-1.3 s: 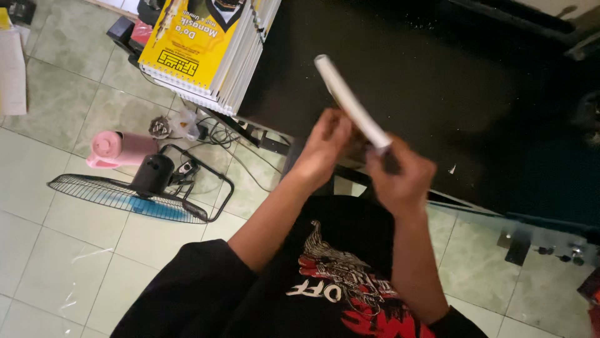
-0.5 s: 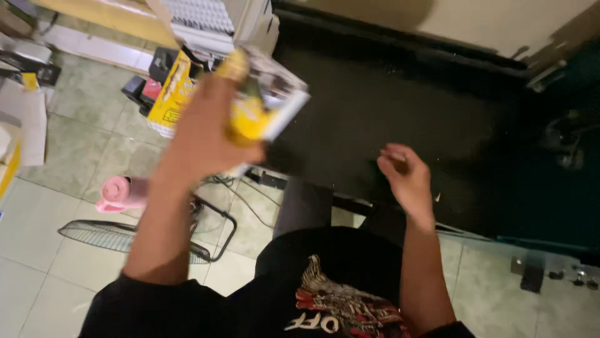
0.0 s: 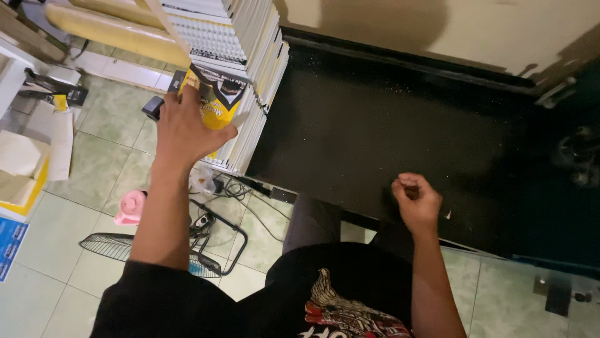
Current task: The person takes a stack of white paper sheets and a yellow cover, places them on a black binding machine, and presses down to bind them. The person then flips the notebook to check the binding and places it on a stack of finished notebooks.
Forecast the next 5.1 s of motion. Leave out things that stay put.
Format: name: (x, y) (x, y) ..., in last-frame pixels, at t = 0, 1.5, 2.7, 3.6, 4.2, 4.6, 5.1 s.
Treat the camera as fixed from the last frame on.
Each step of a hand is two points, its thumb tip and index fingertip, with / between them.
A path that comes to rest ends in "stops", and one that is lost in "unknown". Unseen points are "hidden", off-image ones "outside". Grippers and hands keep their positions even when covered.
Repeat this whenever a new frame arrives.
spiral notebook with white pages and yellow cover: hidden hidden hidden outside (385, 226) (376, 204) (387, 200)
left hand: (239, 136)/(201, 112) (420, 170)/(431, 140) unknown
right hand: (398, 189)/(402, 183) outside unknown

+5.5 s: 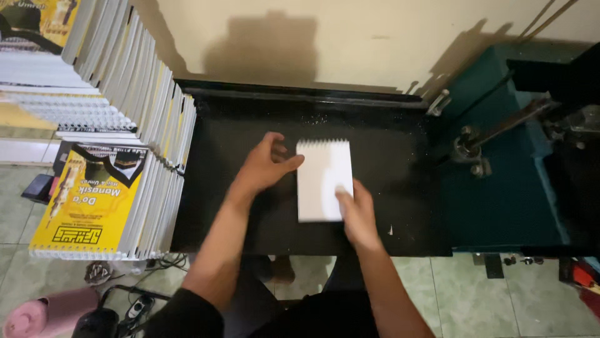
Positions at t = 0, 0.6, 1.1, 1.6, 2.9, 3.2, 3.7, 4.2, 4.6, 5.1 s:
spiral notebook with white pages and yellow cover: (324, 181) (320, 141) (319, 132) (317, 133) (335, 150) (378, 183) (386, 186) (369, 196) (370, 197) (379, 204)
left hand: (302, 166)/(282, 146) (306, 179)/(307, 162) (307, 166)/(300, 141) (307, 165)/(271, 124) (329, 192)/(337, 169) (348, 224)/(369, 201) (340, 223)/(361, 214) (340, 229)/(337, 235) (328, 215)/(344, 205) (355, 240)/(363, 226)
right hand: (336, 196)/(336, 183) (330, 182)/(332, 166) (331, 167)/(338, 150) (330, 170)/(379, 137) (348, 183)/(354, 160) (367, 193)/(367, 176) (391, 208)/(366, 169) (382, 220)/(352, 188) (378, 212)/(350, 188) (391, 192)/(352, 184)

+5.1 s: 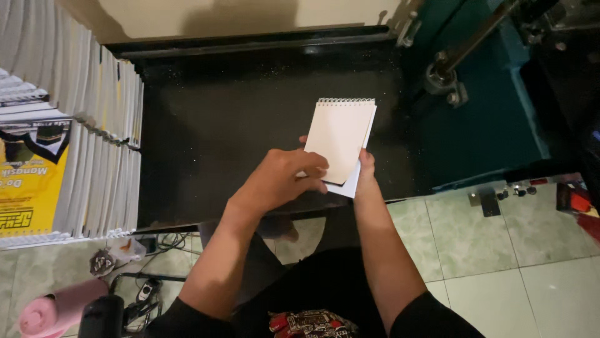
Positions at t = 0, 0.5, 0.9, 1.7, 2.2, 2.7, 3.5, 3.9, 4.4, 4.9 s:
spiral notebook with white pages and yellow cover: (339, 146) (329, 158) (333, 165) (290, 157) (294, 179) (265, 191) (279, 239) (74, 175) outside outside
left hand: (324, 190)/(329, 173) (289, 111)/(286, 103) (342, 126)/(346, 110) (300, 165)/(294, 140) (270, 166)/(270, 145) (236, 181)/(241, 175) (269, 270)/(313, 224) (131, 180)/(35, 154) outside (35, 190)/outside
right hand: (353, 132)/(315, 132) (345, 166)/(313, 138) (349, 185)/(321, 164) (327, 185)/(363, 129) (325, 182)/(340, 163) (290, 204)/(292, 193) (303, 229)/(296, 226) (360, 153)/(354, 147) (369, 153)/(362, 147) (371, 154)/(363, 148)

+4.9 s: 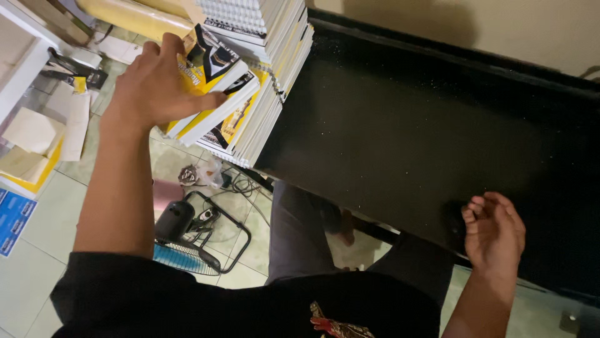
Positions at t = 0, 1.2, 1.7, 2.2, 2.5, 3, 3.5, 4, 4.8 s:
spiral notebook with white pages and yellow cover: (195, 77) (199, 87) (211, 90) (216, 89) (218, 87) (214, 87) (230, 86) stops
left hand: (225, 103)/(181, 59) (112, 95)/(136, 94) (157, 111)/(168, 116) (150, 125)/(173, 118) (165, 103)/(171, 117) (168, 108)/(169, 116) (305, 174)/(295, 156) unknown
right hand: (499, 213)/(490, 201) (497, 207)/(489, 198) (500, 209)/(492, 198) (501, 213)/(495, 200) (502, 210)/(494, 200) (499, 214)/(493, 202) (448, 207)/(445, 202) unknown

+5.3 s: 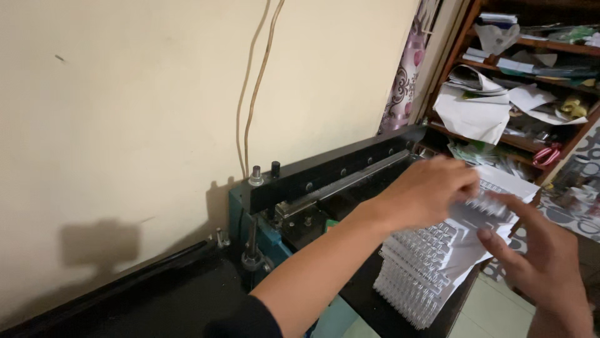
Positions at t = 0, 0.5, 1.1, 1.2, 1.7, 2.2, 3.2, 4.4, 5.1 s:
spiral notebook with white pages and yellow cover: (478, 208) (547, 190) outside outside outside outside outside outside (112, 334)
left hand: (451, 207)/(468, 207) (506, 176)/(568, 145) outside outside outside outside outside outside outside
right hand: (485, 238)/(495, 205) (558, 209)/(559, 193) outside outside outside outside outside outside outside/(165, 309)

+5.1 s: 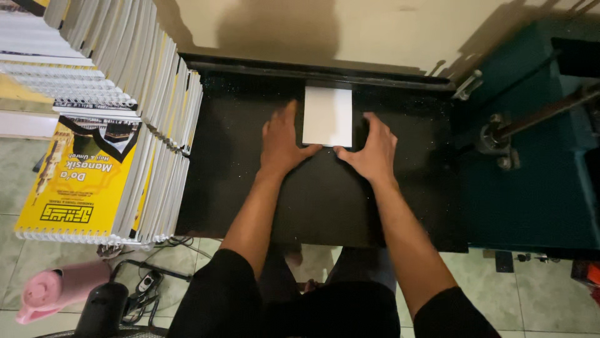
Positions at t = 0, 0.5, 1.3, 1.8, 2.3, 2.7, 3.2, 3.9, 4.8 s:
spiral notebook with white pages and yellow cover: (328, 115) (328, 115) (326, 130) (372, 179) (389, 184) (391, 184) (389, 188) (383, 203) (341, 184)
left hand: (319, 153)/(294, 108) (320, 154)/(284, 105) (326, 170)/(315, 137) (365, 229)/(367, 188) (378, 244)/(389, 202) (364, 205)/(374, 201) (363, 176)/(354, 172) (378, 187)/(382, 169) (338, 187)/(333, 164)
right hand: (338, 156)/(366, 120) (334, 157)/(377, 121) (331, 172)/(351, 141) (387, 184)/(378, 147) (407, 196)/(382, 150) (415, 189)/(378, 153) (411, 191)/(374, 153) (399, 204)/(367, 194) (358, 185)/(369, 162)

